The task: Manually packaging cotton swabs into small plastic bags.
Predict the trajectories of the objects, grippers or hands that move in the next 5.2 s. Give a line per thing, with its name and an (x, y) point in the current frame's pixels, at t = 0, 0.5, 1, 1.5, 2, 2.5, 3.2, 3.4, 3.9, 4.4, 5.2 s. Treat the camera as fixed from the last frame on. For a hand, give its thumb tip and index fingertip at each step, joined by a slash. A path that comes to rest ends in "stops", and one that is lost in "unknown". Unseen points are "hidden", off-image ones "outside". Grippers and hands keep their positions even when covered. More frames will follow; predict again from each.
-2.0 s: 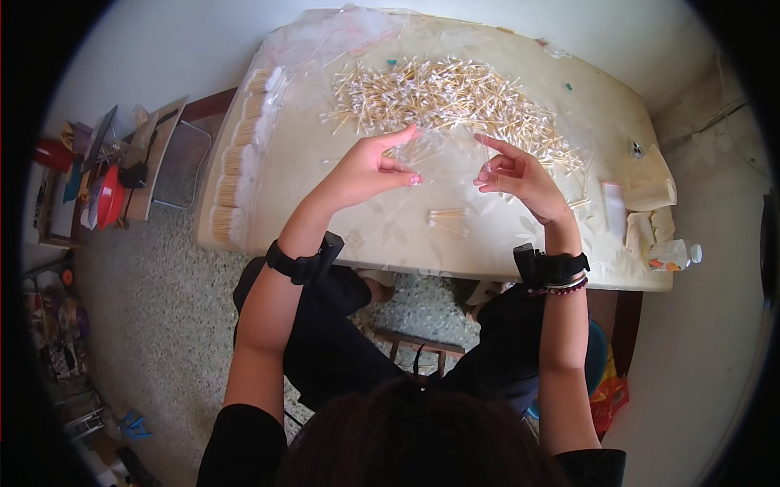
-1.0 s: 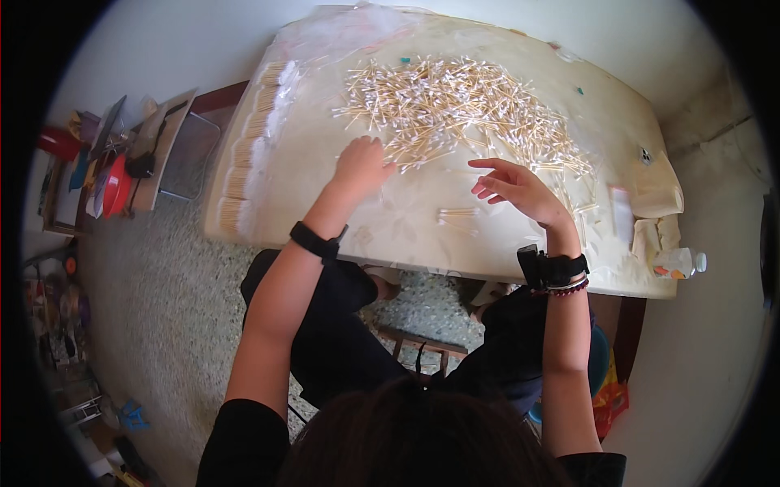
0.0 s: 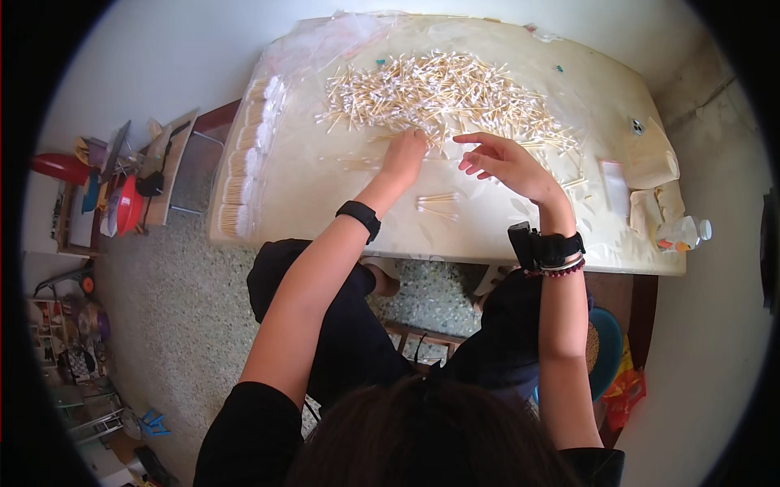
bundle of cotton swabs: hidden (416, 101) (447, 118) (451, 138) (455, 143) (445, 152) (475, 184) (473, 174) (475, 192) (453, 192) (437, 199)
left hand: (420, 148)/(419, 142) (423, 109)/(418, 106) (449, 116)/(449, 116) (456, 126)/(461, 122) (451, 141)/(458, 124) (455, 143)/(461, 136) (485, 191)/(491, 172) (473, 167)/(481, 159) (472, 202)/(487, 179) (459, 190)/(465, 177) (430, 179)/(432, 176)
right hand: (469, 155)/(456, 144) (485, 137)/(474, 124) (465, 122)/(484, 105) (461, 114)/(439, 121) (460, 126)/(441, 138) (421, 169)/(420, 167) (441, 183)/(435, 172) (454, 172)/(448, 168) (466, 183)/(461, 171) (449, 183)/(445, 155) (458, 200)/(449, 160)

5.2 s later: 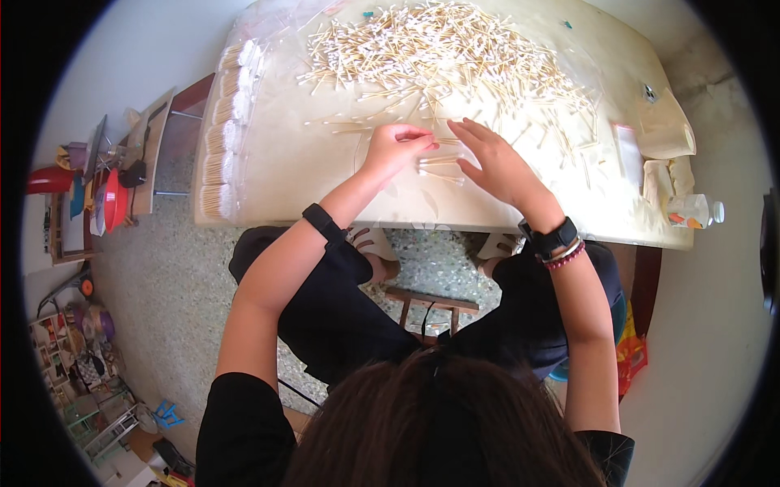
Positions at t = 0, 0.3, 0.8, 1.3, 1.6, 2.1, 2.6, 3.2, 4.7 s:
left hand: (430, 138)/(432, 135) (433, 151)/(432, 146) (443, 183)/(432, 141) (443, 197)/(433, 154) (442, 199)/(432, 157) (439, 199)/(430, 153) (433, 196)/(430, 158) unknown
right hand: (463, 162)/(452, 117) (446, 183)/(448, 142) (444, 194)/(448, 146) (447, 203)/(449, 156) (448, 203)/(449, 161) (448, 202)/(451, 160) (453, 196)/(450, 162) (455, 204)/(484, 153) (445, 223)/(457, 165)

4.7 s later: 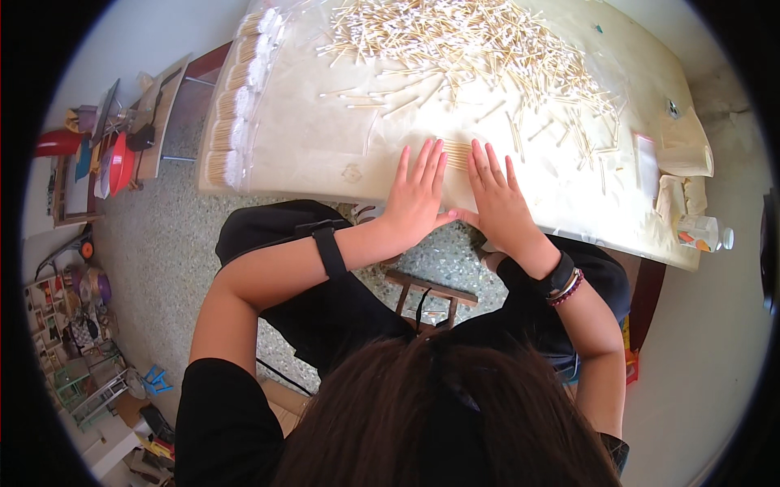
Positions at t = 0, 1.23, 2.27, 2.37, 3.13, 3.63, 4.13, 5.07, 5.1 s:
left hand: (452, 216)/(441, 156) (414, 76)/(405, 39) (451, 176)/(436, 124) (454, 176)/(435, 123) (452, 179)/(434, 125) (446, 182)/(432, 128) (448, 193)/(430, 135) (409, 200)/(403, 158) (408, 200)/(402, 159)
right hand: (455, 210)/(474, 153) (515, 143)/(514, 132) (470, 133)/(463, 130) (473, 130)/(468, 123) (508, 182)/(491, 133) (507, 183)/(489, 137) (503, 190)/(488, 140) (480, 196)/(459, 159) (480, 195)/(460, 158)

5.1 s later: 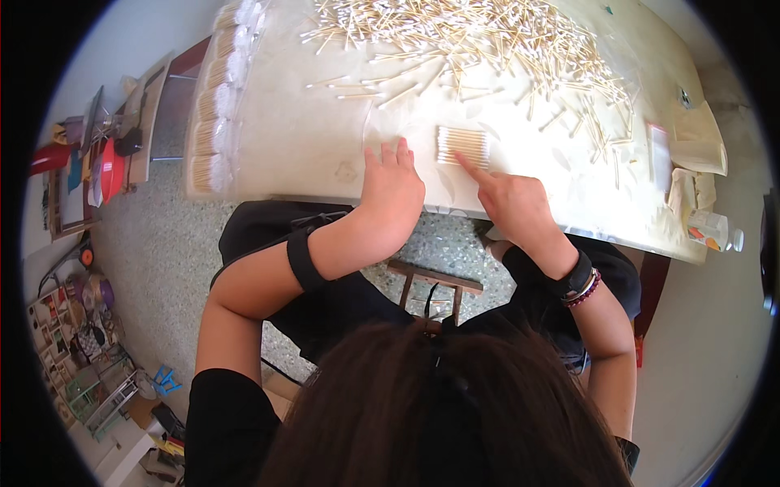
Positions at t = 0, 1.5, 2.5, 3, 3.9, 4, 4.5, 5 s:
left hand: (409, 196)/(401, 151) (442, 183)/(444, 137) (450, 166)/(446, 123) (449, 172)/(442, 130) (445, 172)/(462, 145) (444, 171)/(462, 148) (445, 171)/(461, 155) (444, 171)/(462, 155)
right hand: (487, 189)/(464, 150) (486, 169)/(483, 136) (488, 169)/(486, 145) (488, 168)/(486, 146) (483, 175)/(483, 143) (483, 174)/(483, 146) (486, 172)/(482, 154) (485, 172)/(476, 153)

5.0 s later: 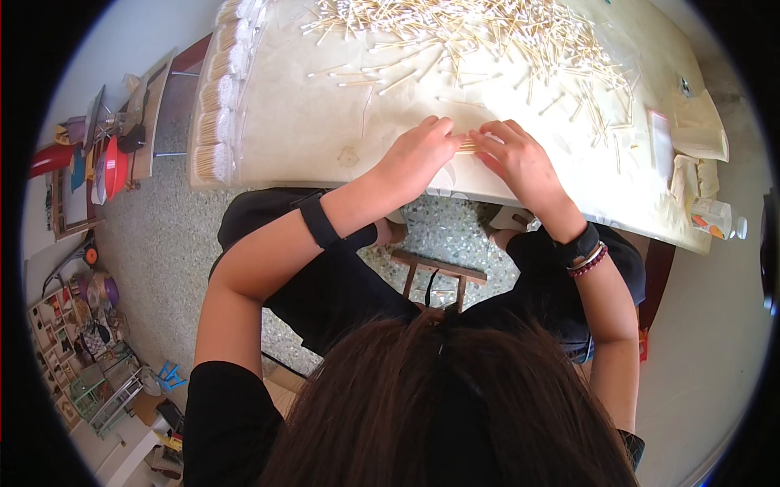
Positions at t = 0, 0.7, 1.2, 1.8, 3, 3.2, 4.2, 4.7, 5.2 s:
bundle of cotton swabs: (466, 145) (466, 148) (466, 147) (466, 145) (510, 63) (542, 34) (524, 27) (509, 25) (508, 29)
left hand: (446, 156)/(463, 139) (453, 151)/(453, 152) (451, 150)/(454, 150) (451, 149)/(451, 147) (492, 68)/(497, 60) (522, 32)/(528, 20) (522, 11)/(529, 12) (502, 15)/(508, 15) (499, 13)/(503, 13)
right hand: (486, 156)/(476, 137) (481, 158)/(483, 148) (480, 150)/(479, 144) (478, 147)/(479, 139) (527, 43)/(506, 84) (578, 4)/(529, 53) (536, 9)/(515, 51) (523, 10)/(505, 51) (519, 12)/(508, 47)

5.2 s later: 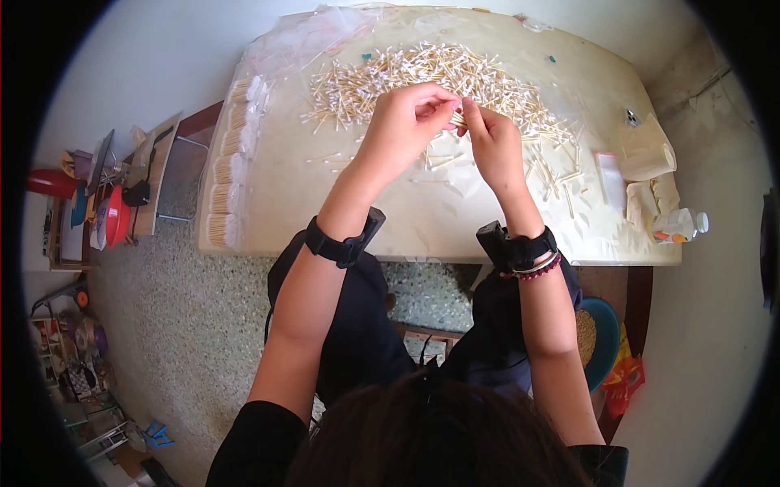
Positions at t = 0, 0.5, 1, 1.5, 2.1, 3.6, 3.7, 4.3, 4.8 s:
bundle of cotton swabs: (458, 118) (457, 114) (452, 118) (458, 121) (466, 114) (470, 135) (479, 145) (472, 114) (487, 120)
left hand: (450, 106)/(453, 105) (454, 119)/(459, 109) (449, 123)/(446, 113) (451, 122)/(449, 111) (455, 121)/(464, 105) (466, 103)/(456, 118) (473, 118)/(461, 123) (463, 102)/(453, 106) (474, 108)/(470, 106)
right hand: (466, 102)/(461, 132) (466, 102)/(460, 133) (462, 105)/(459, 135) (468, 101)/(461, 132) (472, 96)/(466, 139) (473, 105)/(464, 137) (469, 120)/(466, 144) (482, 96)/(484, 131) (500, 93)/(489, 131)

